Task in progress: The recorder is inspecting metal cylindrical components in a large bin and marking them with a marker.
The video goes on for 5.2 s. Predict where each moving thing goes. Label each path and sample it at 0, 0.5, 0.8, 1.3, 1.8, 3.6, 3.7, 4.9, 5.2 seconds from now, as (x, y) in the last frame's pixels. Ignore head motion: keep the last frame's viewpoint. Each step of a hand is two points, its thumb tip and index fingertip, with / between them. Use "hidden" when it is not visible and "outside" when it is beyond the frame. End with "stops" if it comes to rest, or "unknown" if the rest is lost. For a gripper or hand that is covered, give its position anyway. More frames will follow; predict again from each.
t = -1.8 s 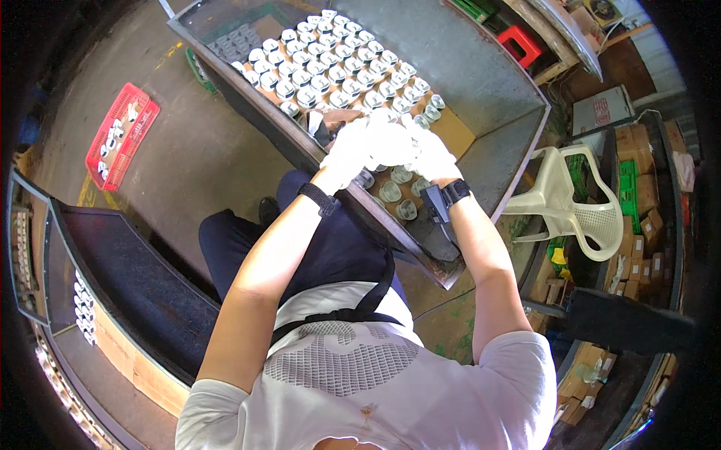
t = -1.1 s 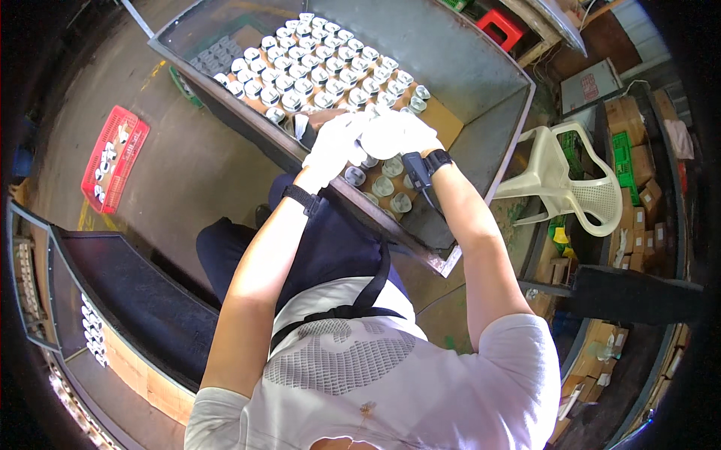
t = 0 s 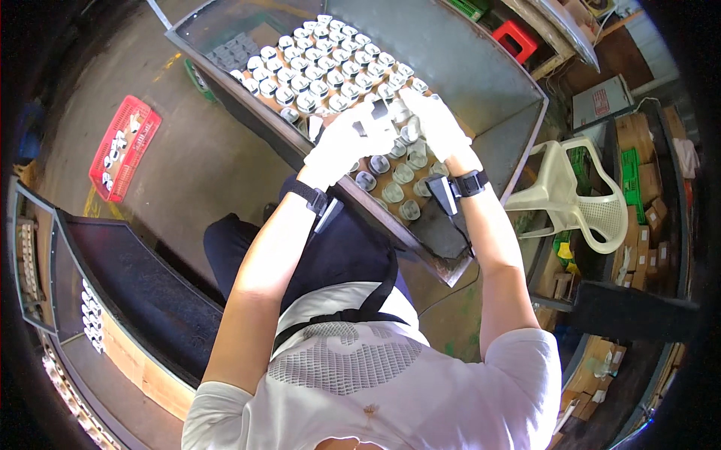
silver metal piston: (377, 118) (361, 114) (367, 113) (458, 138) (459, 159) hidden hidden (453, 146) (453, 146)
silver metal piston: hidden hidden hidden (437, 147) (437, 147) (444, 118) (446, 125) stops
left hand: (384, 139)/(388, 120) (373, 134)/(377, 117) (367, 135)/(370, 122) (336, 137)/(344, 120) (329, 153)/(342, 131) (328, 155)/(342, 130) (328, 154)/(344, 131) stops
right hand: (406, 100)/(393, 100) (396, 121)/(382, 117) (390, 123)/(381, 125) (468, 129)/(468, 131) (459, 155)/(461, 156) (451, 126)/(448, 130) (453, 133)/(450, 136) (391, 148)/(395, 148) (354, 193)/(360, 190)

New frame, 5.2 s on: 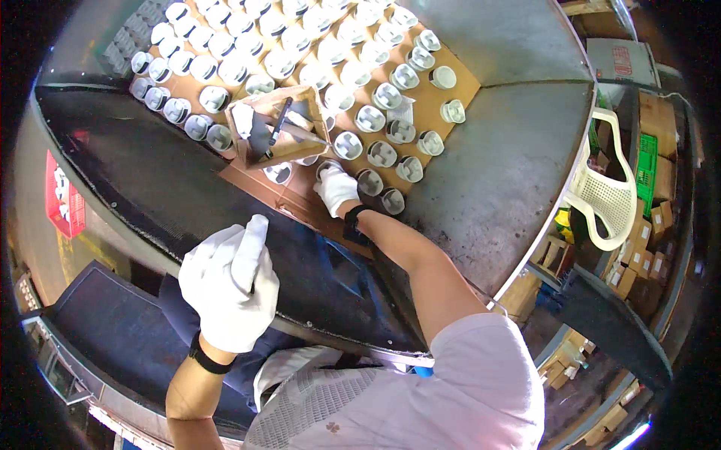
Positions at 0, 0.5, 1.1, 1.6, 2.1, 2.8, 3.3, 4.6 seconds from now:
silver metal piston: (328, 171) (328, 171) (328, 171) (328, 172) (331, 178) (357, 177) (355, 254) (349, 238)
left hand: (253, 253)/(265, 223) (250, 248)/(262, 221) (251, 244)/(260, 218) (251, 240)/(258, 218) (254, 240)/(257, 218) (284, 224)/(288, 186) (374, 296)/(375, 223) (367, 232)/(313, 148)
right hand: (319, 179)/(326, 171) (337, 208)/(345, 203) (345, 206)/(344, 205) (329, 182)/(334, 176) (327, 177)/(334, 173) (382, 163)/(371, 131) (384, 193)/(377, 159) (369, 217)/(360, 181)

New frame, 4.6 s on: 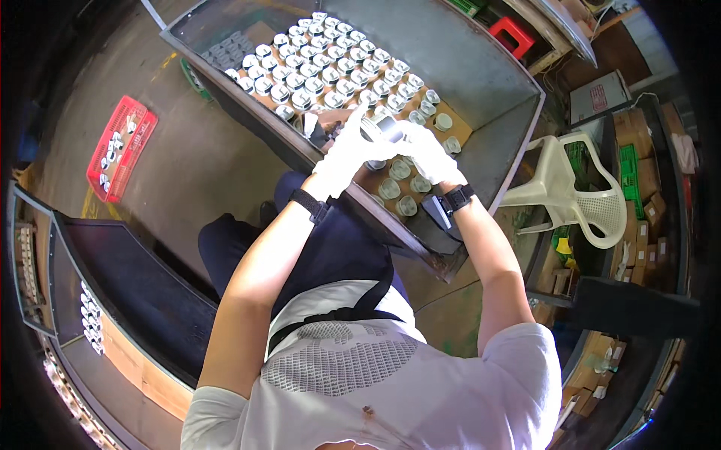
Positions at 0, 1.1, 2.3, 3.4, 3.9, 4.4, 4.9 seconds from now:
silver metal piston: (384, 130) (369, 120) (372, 134) (220, 106) (168, 132) (163, 105) (227, 34)
left hand: (392, 148)/(366, 108) (382, 135)/(370, 110) (388, 156)/(391, 113) (262, 115)/(272, 93) (206, 130)/(206, 114) (158, 99)/(168, 86) (224, 27)/outside
right hand: (394, 145)/(388, 133) (395, 138)/(385, 131) (388, 130)/(383, 120) (403, 111)/(393, 110) (385, 116)/(373, 115) (384, 124)/(382, 125) (366, 17)/(353, 3)

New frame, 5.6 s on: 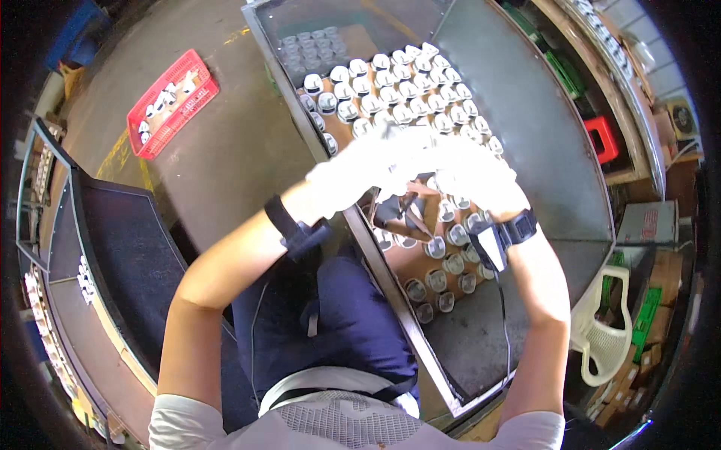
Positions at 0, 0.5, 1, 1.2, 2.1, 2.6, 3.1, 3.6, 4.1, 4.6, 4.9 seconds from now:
silver metal piston: (411, 152) (379, 142) (347, 118) (349, 124) (368, 126) (370, 129) (370, 131) (379, 141) stops
left hand: (408, 167)/(414, 128) (414, 201)/(423, 172) (414, 204)/(415, 165) (419, 201)/(416, 173) (417, 188)/(415, 155) (420, 192)/(415, 156) (411, 192)/(415, 164) (398, 197)/(407, 172) (386, 171)/(390, 156) (377, 169)/(385, 159) (386, 175)/(395, 163)
right hand: (445, 163)/(431, 151) (373, 148)/(372, 146) (352, 129)/(352, 130) (354, 138)/(354, 134) (373, 173)/(374, 170) (367, 151)/(374, 145) (371, 144)/(377, 139) (391, 135)/(393, 132) (471, 248)/(476, 245) (426, 256)/(432, 254) (425, 246)/(428, 244)

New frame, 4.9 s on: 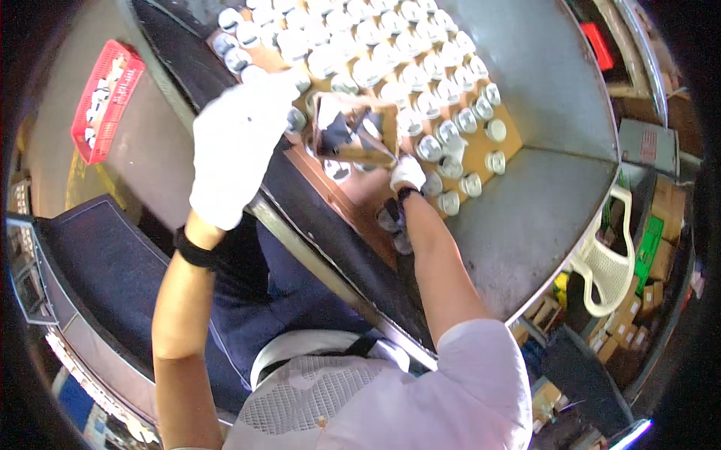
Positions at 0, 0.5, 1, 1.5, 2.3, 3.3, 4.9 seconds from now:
silver metal piston: (403, 166) (440, 122) (435, 162) (432, 204) (408, 264) (389, 420) (379, 193)
left hand: (281, 106)/(294, 85) (295, 100)/(301, 90) (402, 175)/(408, 135) (409, 207)/(425, 162) (407, 220)/(414, 144) (413, 257)/(426, 207) (345, 167)/(340, 159)
right hand: (397, 165)/(401, 163) (442, 135)/(443, 130) (440, 168)/(439, 128) (434, 183)/(435, 152) (428, 210)/(419, 189) (485, 172)/(467, 147) (361, 186)/(366, 181)

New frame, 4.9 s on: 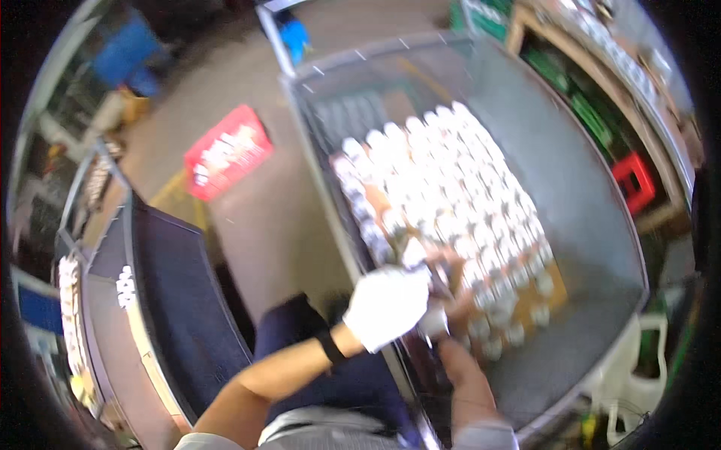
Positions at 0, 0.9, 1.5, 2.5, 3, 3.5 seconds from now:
silver metal piston: hidden (476, 311) (492, 261) (473, 316) (463, 323) (462, 326)
left hand: (416, 291)/(414, 285) (420, 299)/(419, 280) (409, 289)/(406, 285) (466, 337)/(483, 304) (462, 347)/(476, 305) (459, 341)/(474, 291)
right hand: (417, 321)/(422, 317) (471, 293)/(477, 285) (493, 273)/(493, 254) (482, 320)/(483, 299) (477, 329)/(473, 315) (469, 332)/(469, 320)

